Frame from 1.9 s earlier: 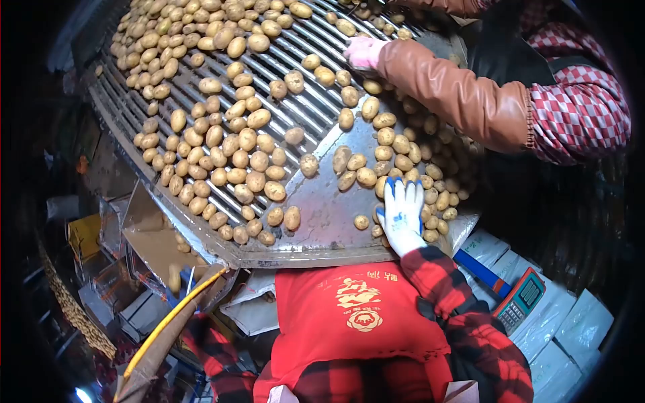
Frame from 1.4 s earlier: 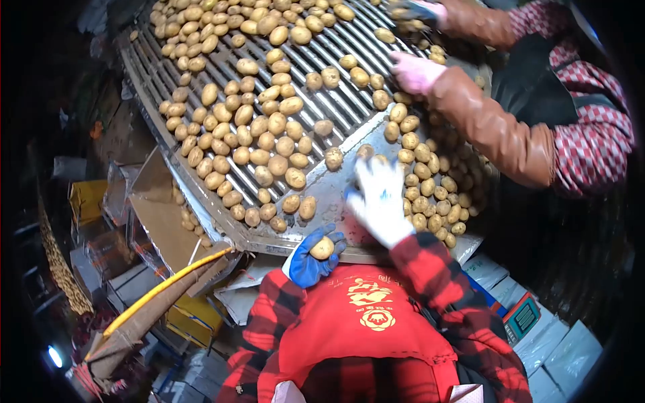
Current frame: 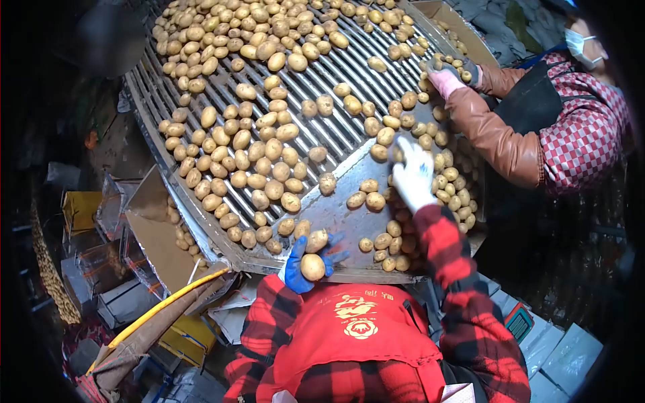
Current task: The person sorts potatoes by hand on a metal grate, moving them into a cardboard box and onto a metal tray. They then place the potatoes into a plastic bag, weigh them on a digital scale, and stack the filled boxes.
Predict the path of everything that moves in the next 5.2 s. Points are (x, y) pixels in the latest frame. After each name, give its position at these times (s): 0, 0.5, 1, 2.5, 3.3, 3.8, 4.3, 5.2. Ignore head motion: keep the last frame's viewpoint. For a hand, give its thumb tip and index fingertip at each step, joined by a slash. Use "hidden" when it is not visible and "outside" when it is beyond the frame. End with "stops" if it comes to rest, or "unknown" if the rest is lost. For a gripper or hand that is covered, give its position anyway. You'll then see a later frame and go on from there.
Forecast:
handful of yellow potatoes: (314, 258) (211, 321) hidden hidden hidden hidden hidden hidden
handful of yellow potatoes: hidden hidden hidden (283, 187) (247, 188) (240, 187) (255, 183) (209, 333)
left hand: (298, 235)/(330, 235) (188, 312)/(202, 296) (223, 295)/(227, 288) (266, 171)/(280, 163) (226, 173)/(247, 158) (216, 179)/(232, 172) (241, 168)/(264, 152) (186, 311)/(188, 300)
right hand: (397, 167)/(394, 144) (299, 274)/(284, 255) (344, 211)/(329, 203) (280, 152)/(265, 136) (236, 98)/(232, 92) (211, 140)/(198, 125) (277, 75)/(265, 64) (252, 256)/(237, 240)

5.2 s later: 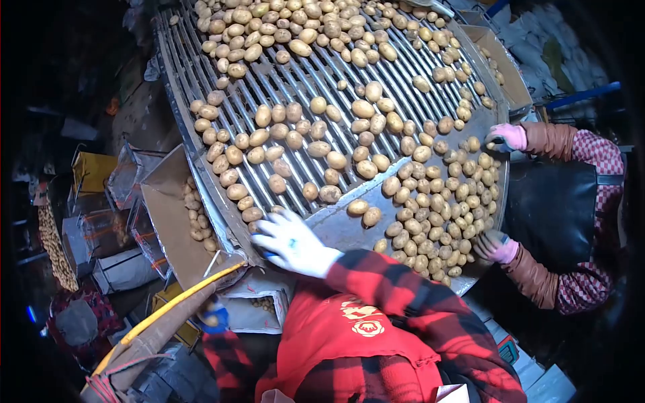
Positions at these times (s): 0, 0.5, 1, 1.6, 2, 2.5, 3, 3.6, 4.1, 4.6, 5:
handful of yellow potatoes: hidden hidden hidden (340, 218) (280, 299) hidden hidden hidden hidden hidden hidden
left hand: (190, 294)/(194, 284) (225, 285)/(231, 277) (327, 195)/(342, 190) (339, 201)/(349, 181) (271, 292)/(285, 271) (199, 269)/(195, 262) (289, 210)/(284, 195) (365, 181)/(369, 161) (375, 222)/(377, 194) (191, 270)/(201, 266) (235, 286)/(233, 285)
right hand: (275, 256)/(263, 238) (375, 221)/(370, 199) (354, 126)/(349, 118) (373, 156)/(376, 140) (324, 224)/(319, 201) (369, 242)/(370, 221) (391, 219)/(388, 200) (388, 258)/(391, 238) (345, 268)/(341, 252) (356, 231)/(350, 209) (320, 196)/(309, 181)

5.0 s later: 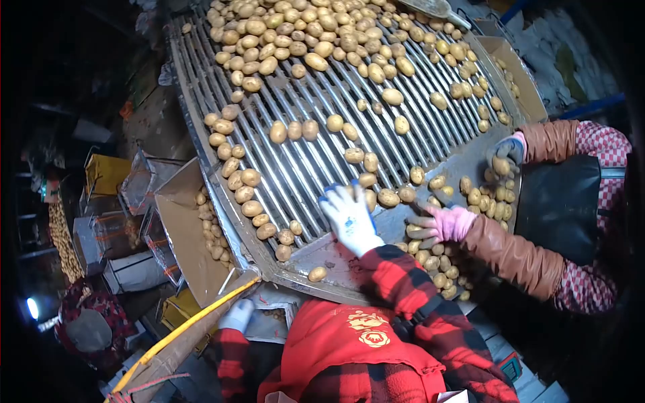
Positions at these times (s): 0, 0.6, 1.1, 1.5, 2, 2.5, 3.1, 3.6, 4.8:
bunch of loose potatoes: hidden (326, 38) (326, 38) (320, 33) (332, 60) (358, 115) (370, 157) (353, 212) hidden
large oval potato: hidden hidden hidden hidden hidden hidden (370, 104) (370, 104) (335, 242)
left hand: (248, 298)/(246, 297) (340, 168)/(328, 144) (357, 136)/(350, 113) (290, 18)/(279, 9) (324, 21)/(310, 18) (356, 94)/(348, 68) (381, 189)/(381, 161) (354, 245)/(348, 215) (317, 222)/(338, 217)
right hand: (335, 216)/(324, 201) (399, 273)/(399, 254) (343, 186)/(335, 167) (352, 35)/(352, 16) (335, 30)/(339, 25) (366, 104)/(375, 80) (382, 194)/(388, 169) (360, 246)/(360, 221) (361, 196)/(354, 166)

